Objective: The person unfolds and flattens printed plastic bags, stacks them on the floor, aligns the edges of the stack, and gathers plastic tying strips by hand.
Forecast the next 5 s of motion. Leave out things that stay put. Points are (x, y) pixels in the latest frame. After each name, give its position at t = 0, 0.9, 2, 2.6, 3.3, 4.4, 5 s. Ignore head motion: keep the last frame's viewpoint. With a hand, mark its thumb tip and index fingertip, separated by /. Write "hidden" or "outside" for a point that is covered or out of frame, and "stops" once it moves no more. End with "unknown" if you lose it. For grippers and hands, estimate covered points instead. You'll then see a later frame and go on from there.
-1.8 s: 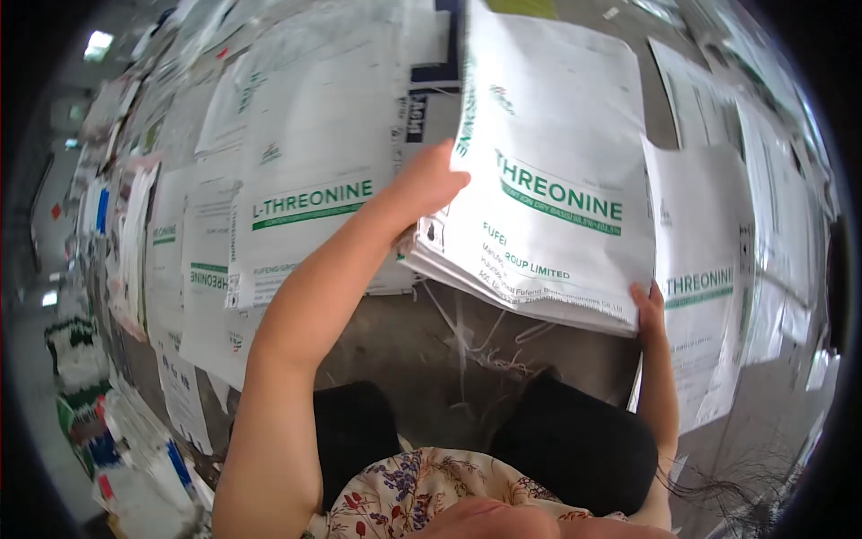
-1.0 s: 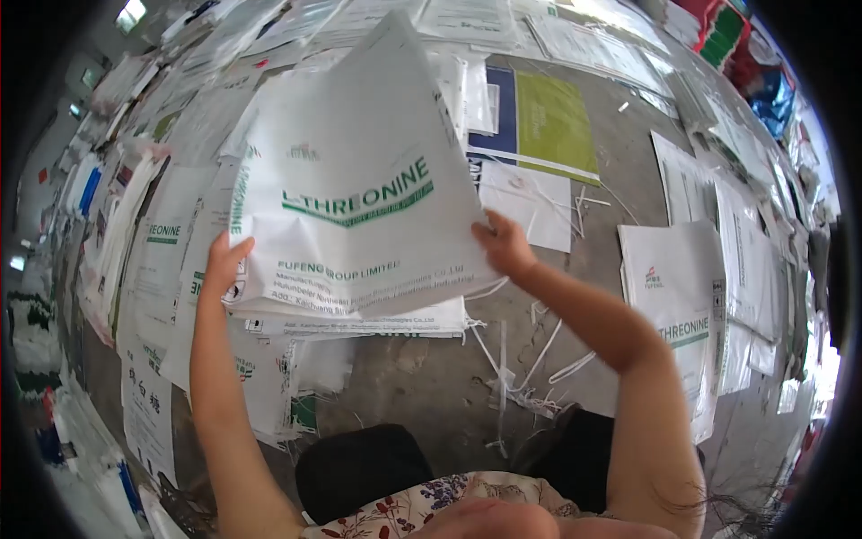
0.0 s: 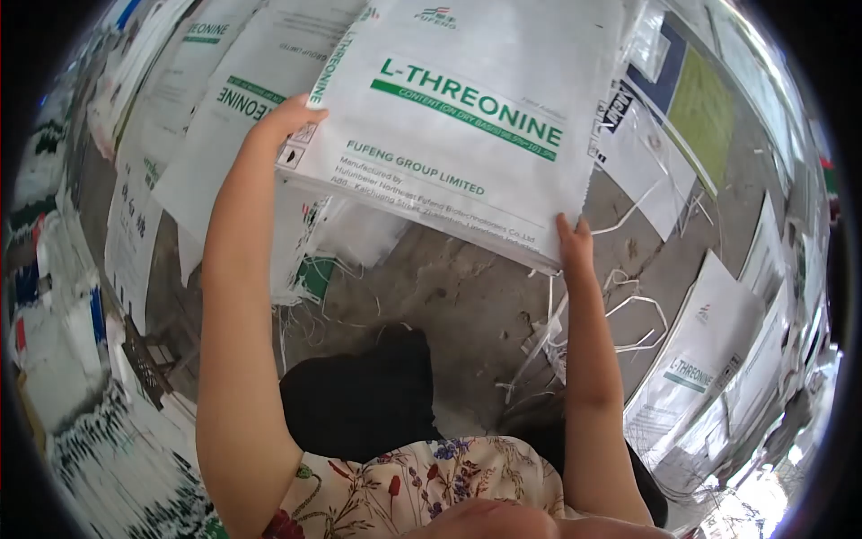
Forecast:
stack of white L-Threonine bags: (458, 101) (459, 101) (613, 121) (696, 244) (651, 222) (697, 232) (697, 232)
second stack of white L-Threonine bags: (404, 216) (404, 216) (607, 238) (617, 313) (566, 295) hidden hidden
white L-Threonine bag: (694, 361) (694, 361) (694, 361) (694, 361) (694, 361) (774, 364) (800, 320)
left hand: (328, 112)/(329, 108) (328, 93)/(316, 87) (395, 106)/(387, 91) (589, 208)/(577, 191) (557, 198)/(537, 188) (598, 314)/(628, 285) (710, 302)/(694, 275)
right hand: (558, 216)/(561, 215) (558, 209)/(569, 212) (735, 173)/(732, 156) (697, 318)/(696, 308) (661, 411)/(667, 411) unknown

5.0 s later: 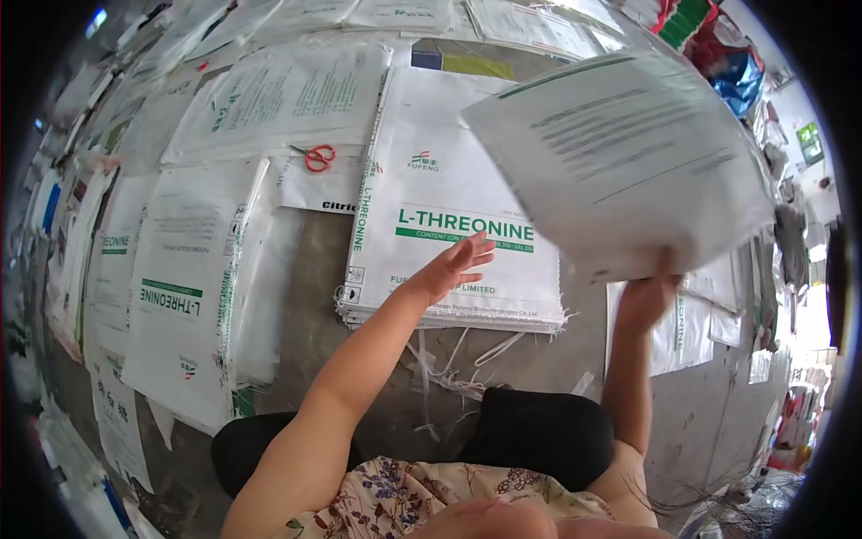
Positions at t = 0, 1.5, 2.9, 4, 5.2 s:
stack of white L-Threonine bags: (451, 209) (451, 209) (451, 209) (451, 209) (533, 311)
white L-Threonine bag: (626, 162) (487, 204) (460, 217) stops
left hand: (475, 248)/(484, 238) (409, 246)/(427, 229) (429, 279)/(424, 253) (513, 314)/(533, 290) (515, 311)/(530, 288)
right hand: (668, 248)/(680, 238) (568, 313)/(583, 305) (543, 334)/(539, 335) (539, 317)/(536, 311) (554, 307)/(556, 303)

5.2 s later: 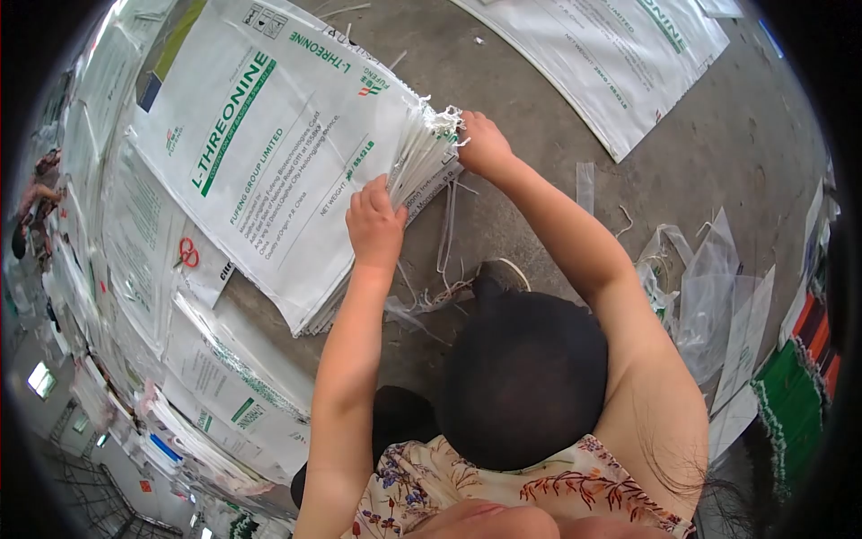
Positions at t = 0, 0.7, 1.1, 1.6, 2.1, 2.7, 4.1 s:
stack of white L-Threonine bags: (424, 182) (447, 160) (450, 171) (316, 315) stops
white plastic tying strip: (447, 229) (447, 229) (447, 229) (447, 229) (498, 197) stops
left hand: (402, 207)/(384, 176) (431, 193)/(416, 157) (426, 186)/(415, 156) (377, 253)/(358, 232) (393, 335)/(389, 326) (375, 346)/(374, 337) (329, 450)/(328, 460)
right hand: (457, 135)/(459, 125) (452, 152)/(444, 152) (455, 148)/(448, 149) (520, 197)/(524, 198) (536, 229)/(530, 224) (626, 268)/(619, 255) (337, 352)/(338, 353)

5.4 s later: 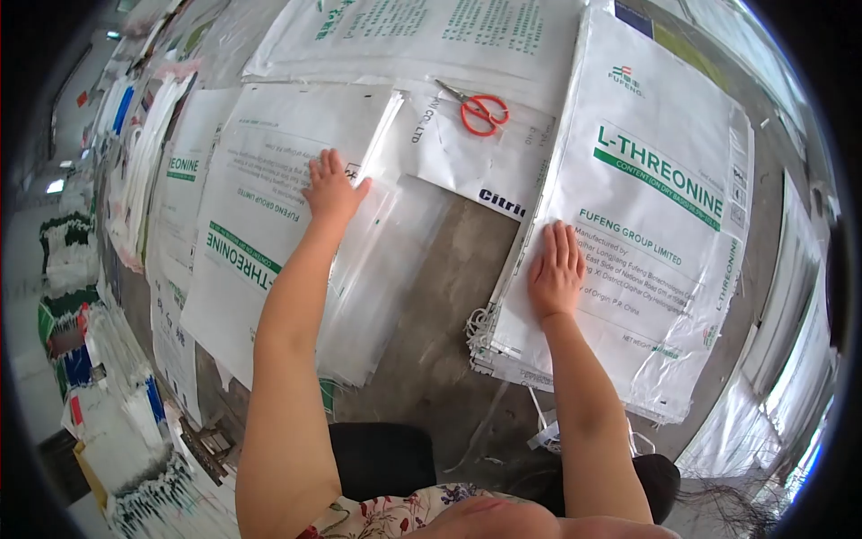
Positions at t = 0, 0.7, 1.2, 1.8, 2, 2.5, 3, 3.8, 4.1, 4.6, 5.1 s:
long white plastic tying strip: hidden hidden hidden hidden hidden hidden hidden (493, 213) (439, 295) (408, 380) (467, 388)
left hand: (368, 182)/(337, 149) (354, 173)/(334, 150) (364, 173)/(341, 152) outside outside outside (483, 201)/(491, 189) (451, 247)/(440, 241) (357, 353)/(349, 351) (308, 481)/(307, 482) (248, 501)/(248, 502)
right hand: (546, 256)/(553, 227) (548, 255)/(554, 228) (547, 257)/(554, 228) (547, 265)/(553, 238) (580, 327)/(574, 304) (611, 387)/(602, 374) (544, 278)/(549, 252) (549, 277)/(553, 249) (549, 280)/(552, 252) (529, 288)/(525, 261) (429, 468)/(427, 461)

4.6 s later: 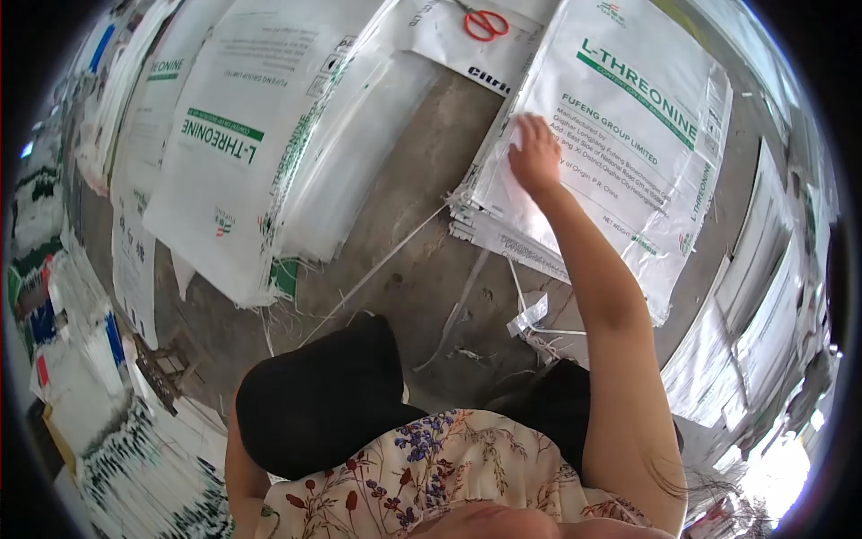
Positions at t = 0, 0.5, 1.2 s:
long white plastic tying strip: (377, 267) (439, 279) (401, 226)
left hand: (266, 385)/(264, 388) (204, 429)/(204, 430) (254, 233)/(262, 238)
right hand: (514, 148)/(512, 121) (402, 352)/(400, 345) (584, 363)/(580, 368)

